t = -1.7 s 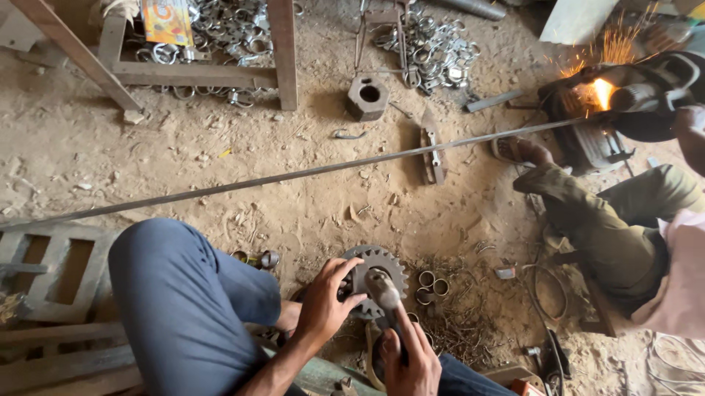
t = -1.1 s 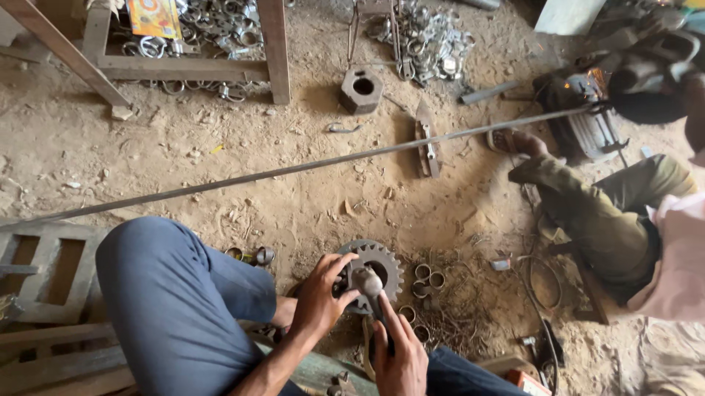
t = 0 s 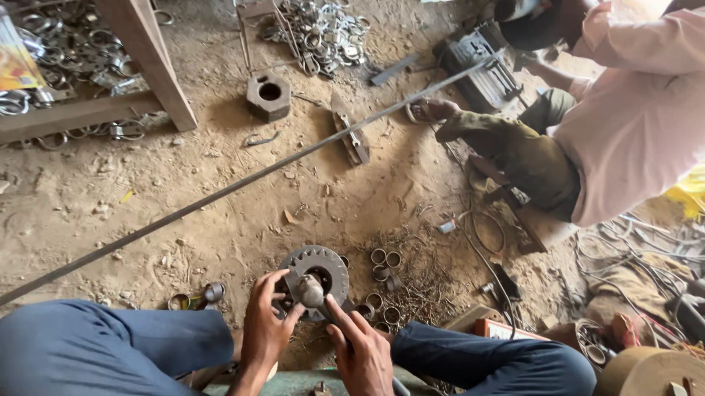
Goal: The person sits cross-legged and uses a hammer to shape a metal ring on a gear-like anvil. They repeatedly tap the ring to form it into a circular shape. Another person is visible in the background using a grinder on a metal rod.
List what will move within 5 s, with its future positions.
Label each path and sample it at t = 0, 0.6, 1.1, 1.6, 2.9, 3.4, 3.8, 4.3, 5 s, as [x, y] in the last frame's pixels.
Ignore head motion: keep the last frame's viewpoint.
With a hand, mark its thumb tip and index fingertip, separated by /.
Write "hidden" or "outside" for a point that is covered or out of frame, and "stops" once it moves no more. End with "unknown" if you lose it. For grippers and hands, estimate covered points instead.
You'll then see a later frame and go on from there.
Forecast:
ball-peen hammer: [312, 294] [314, 292] [310, 293] [314, 283] [313, 272] [321, 273] [312, 288] [315, 276] [308, 277]
left hand: [306, 307]/[287, 267] [305, 305]/[290, 270] [304, 306]/[291, 270] [315, 295]/[291, 266] [303, 297]/[284, 262] [309, 297]/[284, 260] [308, 301]/[290, 268] [313, 297]/[291, 267] [312, 297]/[295, 268]
right hand: [333, 328]/[333, 293] [332, 328]/[334, 292] [332, 326]/[333, 291] [332, 318]/[331, 284] [332, 314]/[332, 275] [334, 314]/[335, 275] [331, 322]/[330, 285] [333, 316]/[331, 280] [325, 315]/[318, 282]

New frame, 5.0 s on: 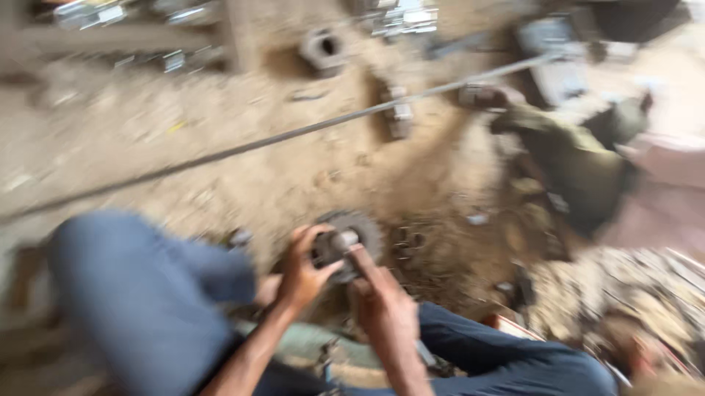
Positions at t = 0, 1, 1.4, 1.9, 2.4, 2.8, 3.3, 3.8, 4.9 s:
ball-peen hammer: [346, 242] [339, 244] [359, 243] [348, 241] [329, 251] [336, 245] [339, 245] [348, 249] [348, 238]
wide metal ring: [325, 249] [316, 249] [328, 249] [323, 247] [308, 249] [311, 253] [314, 250] [324, 250] [324, 246]
right hand: [356, 282]/[356, 248] [356, 288]/[359, 248] [365, 281]/[370, 247] [364, 282]/[364, 246] [350, 294]/[351, 255] [356, 293]/[358, 249] [357, 288]/[358, 249] [362, 287]/[367, 256] [366, 282]/[363, 247]

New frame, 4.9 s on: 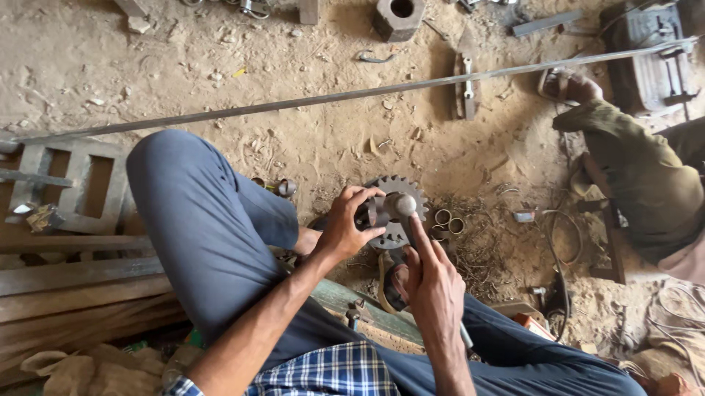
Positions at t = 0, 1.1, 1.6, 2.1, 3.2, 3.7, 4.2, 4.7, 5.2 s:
ball-peen hammer: [403, 207] [420, 217] [404, 210] [398, 209] [394, 216] [401, 211] [423, 211] [415, 205] [407, 205]
right hand: [412, 253]/[417, 218] [424, 258]/[435, 228] [412, 250]/[419, 218] [407, 252]/[411, 217] [405, 257]/[416, 220] [410, 256]/[415, 219] [424, 251]/[435, 223] [422, 246]/[428, 217] [414, 246]/[420, 215]

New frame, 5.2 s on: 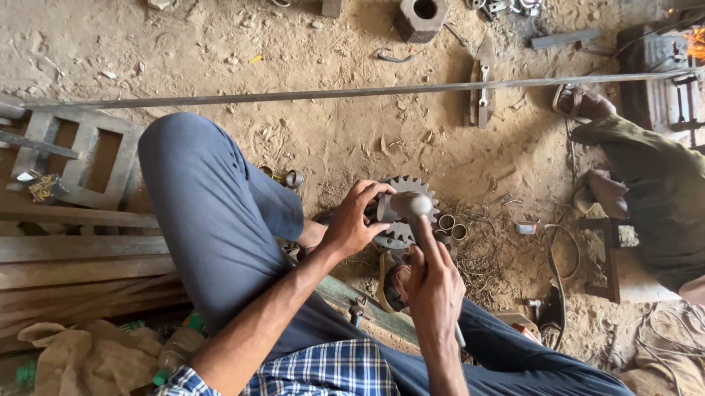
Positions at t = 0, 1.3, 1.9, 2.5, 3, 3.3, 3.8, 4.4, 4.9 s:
ball-peen hammer: [415, 206] [422, 207] [418, 213] [412, 205] [413, 220] [413, 215] [413, 218] [409, 208] [411, 201]

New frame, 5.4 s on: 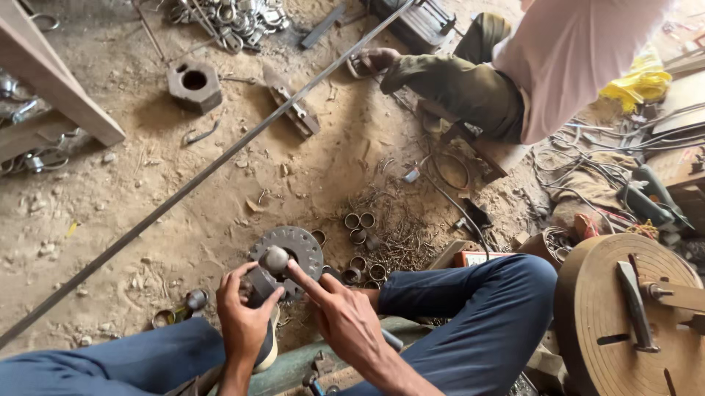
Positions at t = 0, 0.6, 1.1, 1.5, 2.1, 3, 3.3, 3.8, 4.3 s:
ball-peen hammer: [277, 261] [275, 281] [264, 283] [266, 275] [281, 273] [293, 250] [287, 244] [264, 263] [281, 252]
left hand: [283, 289]/[255, 263] [279, 295]/[257, 265] [281, 295]/[259, 265] [284, 291]/[256, 264] [286, 292]/[252, 269] [269, 286]/[233, 272] [271, 285]/[236, 274] [271, 288]/[238, 272] [271, 282]/[236, 271]
right hand: [317, 302]/[294, 259] [318, 314]/[292, 275] [318, 322]/[285, 278] [310, 309]/[283, 275] [306, 302]/[298, 274] [319, 282]/[308, 251] [312, 277]/[302, 248] [299, 290]/[282, 265] [297, 285]/[281, 270]

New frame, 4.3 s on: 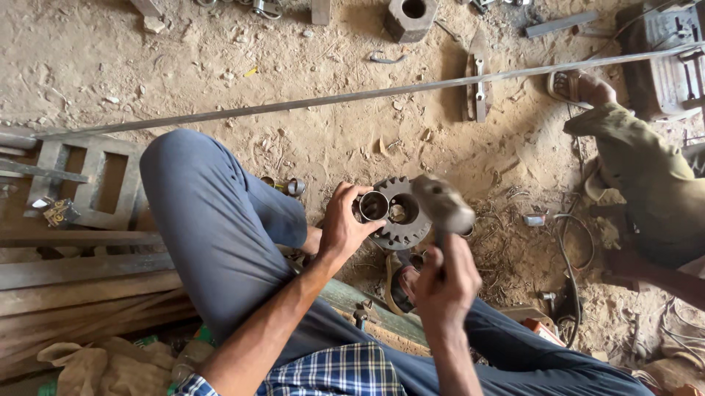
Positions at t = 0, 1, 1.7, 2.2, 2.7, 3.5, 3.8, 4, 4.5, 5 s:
ball-peen hammer: [445, 207] [406, 191] [422, 198] [414, 191] [403, 188] [399, 184] [422, 179] [437, 178] [411, 189] [402, 189]
right hand: [435, 241]/[432, 220] [413, 235]/[415, 200] [423, 241]/[434, 207] [419, 233]/[425, 200] [409, 232]/[413, 199] [410, 227]/[411, 195] [424, 222]/[434, 188] [436, 225]/[449, 192] [418, 229]/[420, 193] [409, 228]/[414, 194]

